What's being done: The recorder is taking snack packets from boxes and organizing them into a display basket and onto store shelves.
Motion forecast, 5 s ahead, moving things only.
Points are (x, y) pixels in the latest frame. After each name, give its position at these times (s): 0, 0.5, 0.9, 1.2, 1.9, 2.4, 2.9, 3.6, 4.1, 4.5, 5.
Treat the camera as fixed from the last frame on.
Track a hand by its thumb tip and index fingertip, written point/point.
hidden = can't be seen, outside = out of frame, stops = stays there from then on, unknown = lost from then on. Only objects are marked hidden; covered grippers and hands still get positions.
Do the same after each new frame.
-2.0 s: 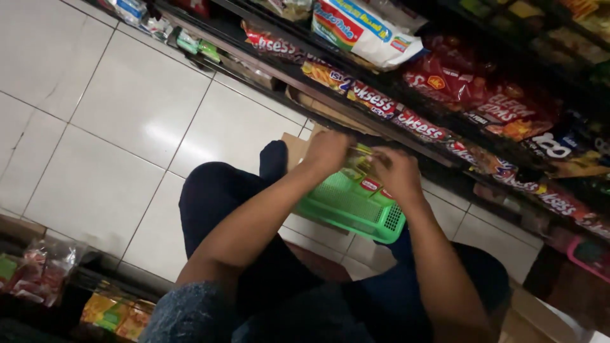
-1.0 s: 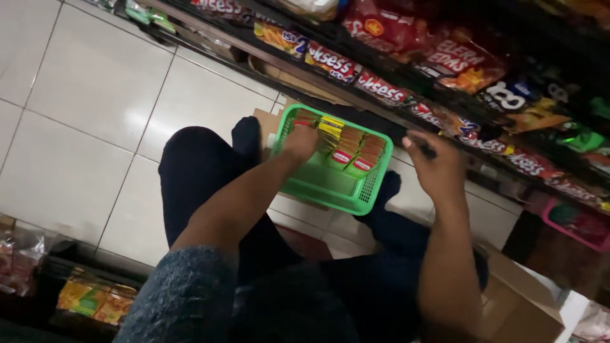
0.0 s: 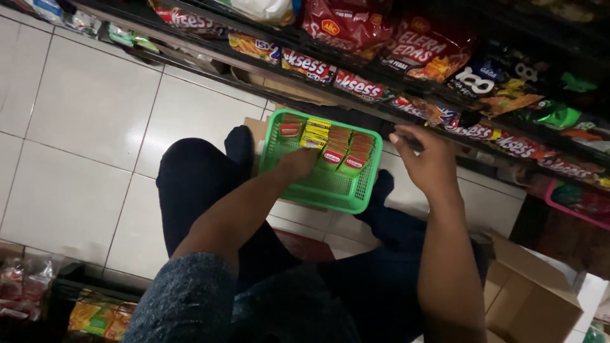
red and green sachet: hidden hidden hidden hidden hidden hidden hidden hidden (434, 217) (372, 135) (331, 127)
red and green sachet: hidden hidden hidden hidden hidden hidden hidden hidden (454, 232) (378, 148) (336, 120)
left hand: (311, 158)/(313, 154) (314, 170)/(321, 152) (344, 185)/(347, 171) (454, 254)/(463, 236) (457, 241)/(462, 229) (456, 241)/(462, 229) (463, 244)/(468, 231) (460, 239)/(470, 225) (483, 246)/(509, 212) (377, 147)/(370, 134) (321, 145)/(322, 118)
right hand: (392, 137)/(398, 126) (417, 157)/(424, 135) (458, 241)/(450, 244) (387, 255)/(395, 249) (388, 219)/(395, 217) (381, 225)/(388, 226) (389, 218)/(400, 215) (428, 249)/(425, 242) (473, 229)/(455, 224) (407, 149)/(383, 158) (348, 128)/(350, 121)

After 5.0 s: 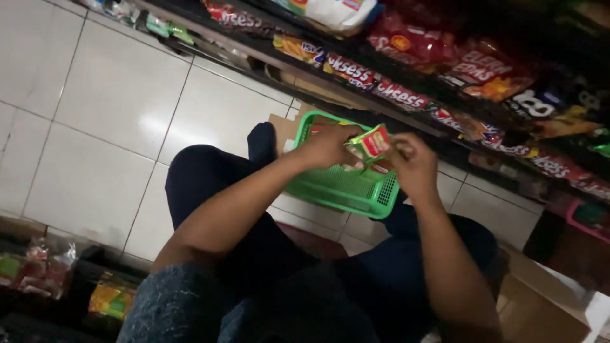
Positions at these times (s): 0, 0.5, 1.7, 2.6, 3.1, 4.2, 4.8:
red and green sachet: (367, 146) (345, 119) (325, 134) (329, 128) (329, 134) stops
red and green sachet: (376, 142) (388, 133) (399, 136) (401, 138) (399, 140) (386, 161) (393, 161)
left hand: (360, 166)/(362, 139) (338, 124)/(335, 118) (319, 153)/(325, 135) (315, 127)/(317, 120) (317, 161)/(316, 149) (334, 143)/(334, 138) (320, 132)/(316, 132)
right hand: (386, 150)/(389, 143) (402, 136)/(408, 132) (411, 139)/(417, 138) (413, 140)/(417, 139) (410, 141)/(417, 140) (393, 155)/(395, 147) (399, 156)/(401, 149)

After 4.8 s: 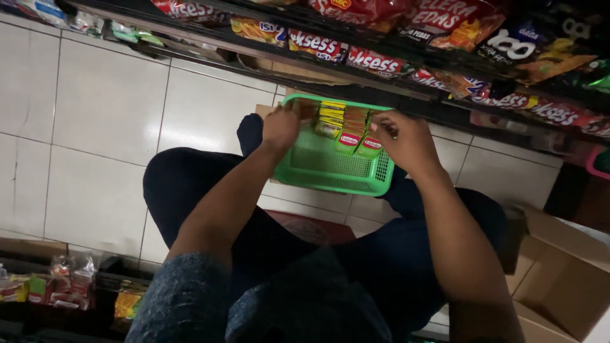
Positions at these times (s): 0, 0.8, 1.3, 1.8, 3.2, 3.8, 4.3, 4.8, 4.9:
bunch of green and white sachets: hidden hidden (481, 227) (481, 227) (435, 206) (451, 212) (500, 232) (545, 241) (490, 230)
left hand: (297, 117)/(293, 118) (298, 145)/(292, 129) (436, 212)/(440, 199) (470, 227)/(470, 218) (475, 216)/(477, 210) (474, 215)/(475, 209) (476, 219)/(475, 211) (478, 229)/(480, 218) (466, 237)/(482, 222)
right hand: (373, 127)/(375, 119) (405, 153)/(411, 131) (430, 236)/(425, 212) (420, 221)/(425, 216) (416, 212)/(430, 212) (426, 223)/(439, 218) (463, 228)/(462, 226) (488, 239)/(491, 226) (467, 223)/(463, 220)

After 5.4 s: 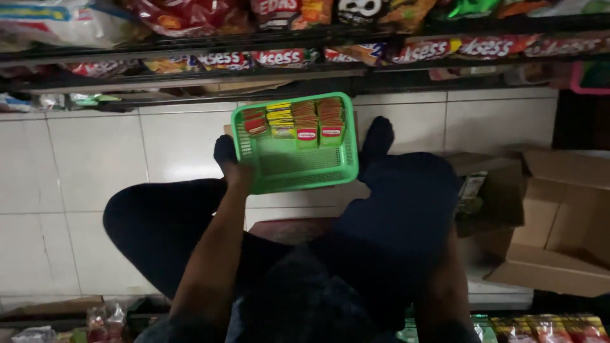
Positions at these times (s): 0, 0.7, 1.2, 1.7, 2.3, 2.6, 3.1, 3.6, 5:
green plastic basket: (295, 143) (257, 142) (259, 124) (267, 123) (268, 120) (268, 118) (267, 122) (274, 116) (303, 119)
left hand: (253, 162)/(239, 148) (228, 185)/(225, 174) (238, 183)/(240, 169) (239, 177)/(240, 159) (237, 177)/(239, 161) (234, 172)/(235, 155) (229, 158)/(232, 153) (235, 161)/(234, 148) (249, 165)/(246, 153)
right hand: (428, 178)/(435, 175) (412, 210)/(410, 217) (377, 179)/(385, 166) (396, 174)/(401, 172) (419, 166)/(423, 163) (438, 180)/(439, 178) (405, 169)/(410, 160) (413, 170)/(417, 160) (402, 246)/(430, 220)

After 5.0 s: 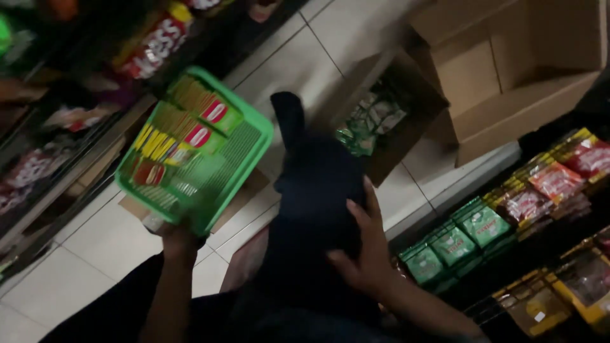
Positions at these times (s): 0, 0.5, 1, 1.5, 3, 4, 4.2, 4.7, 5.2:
green plastic basket: (194, 151) (215, 132) (223, 93) (222, 93) (221, 87) stops
shallow cardboard tray: hidden hidden hidden hidden (137, 170) (208, 194) (208, 198) (188, 203) (188, 203)
left hand: (189, 215)/(181, 204) (200, 183)/(194, 172) (196, 131)/(192, 132) (188, 115)/(186, 110) (141, 183)/(142, 179) (230, 221)/(232, 215) (227, 224)/(227, 217) (215, 217)/(211, 219) (220, 163)/(208, 163)
right hand: (340, 242)/(355, 197) (334, 239)/(352, 202) (328, 229)/(347, 186) (318, 220)/(342, 179) (286, 198)/(309, 158) (273, 208)/(300, 166) (274, 212)/(297, 170) (278, 215)/(294, 176) (287, 214)/(308, 171)

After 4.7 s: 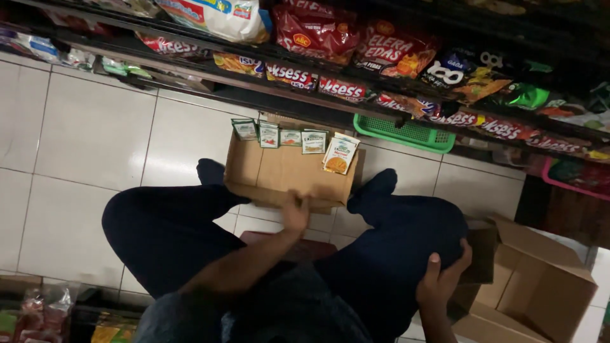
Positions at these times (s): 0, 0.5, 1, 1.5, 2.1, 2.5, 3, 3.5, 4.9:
left hand: (307, 195)/(299, 192) (338, 165)/(326, 156) (342, 158)/(332, 153) (345, 157)/(348, 154) (344, 148)/(345, 151) (345, 147)/(339, 151) (332, 155)/(325, 157) (319, 150)/(310, 148) (315, 145)/(306, 142)
right hand: (435, 252)/(463, 239) (442, 256)/(469, 244) (444, 255)/(473, 246) stops

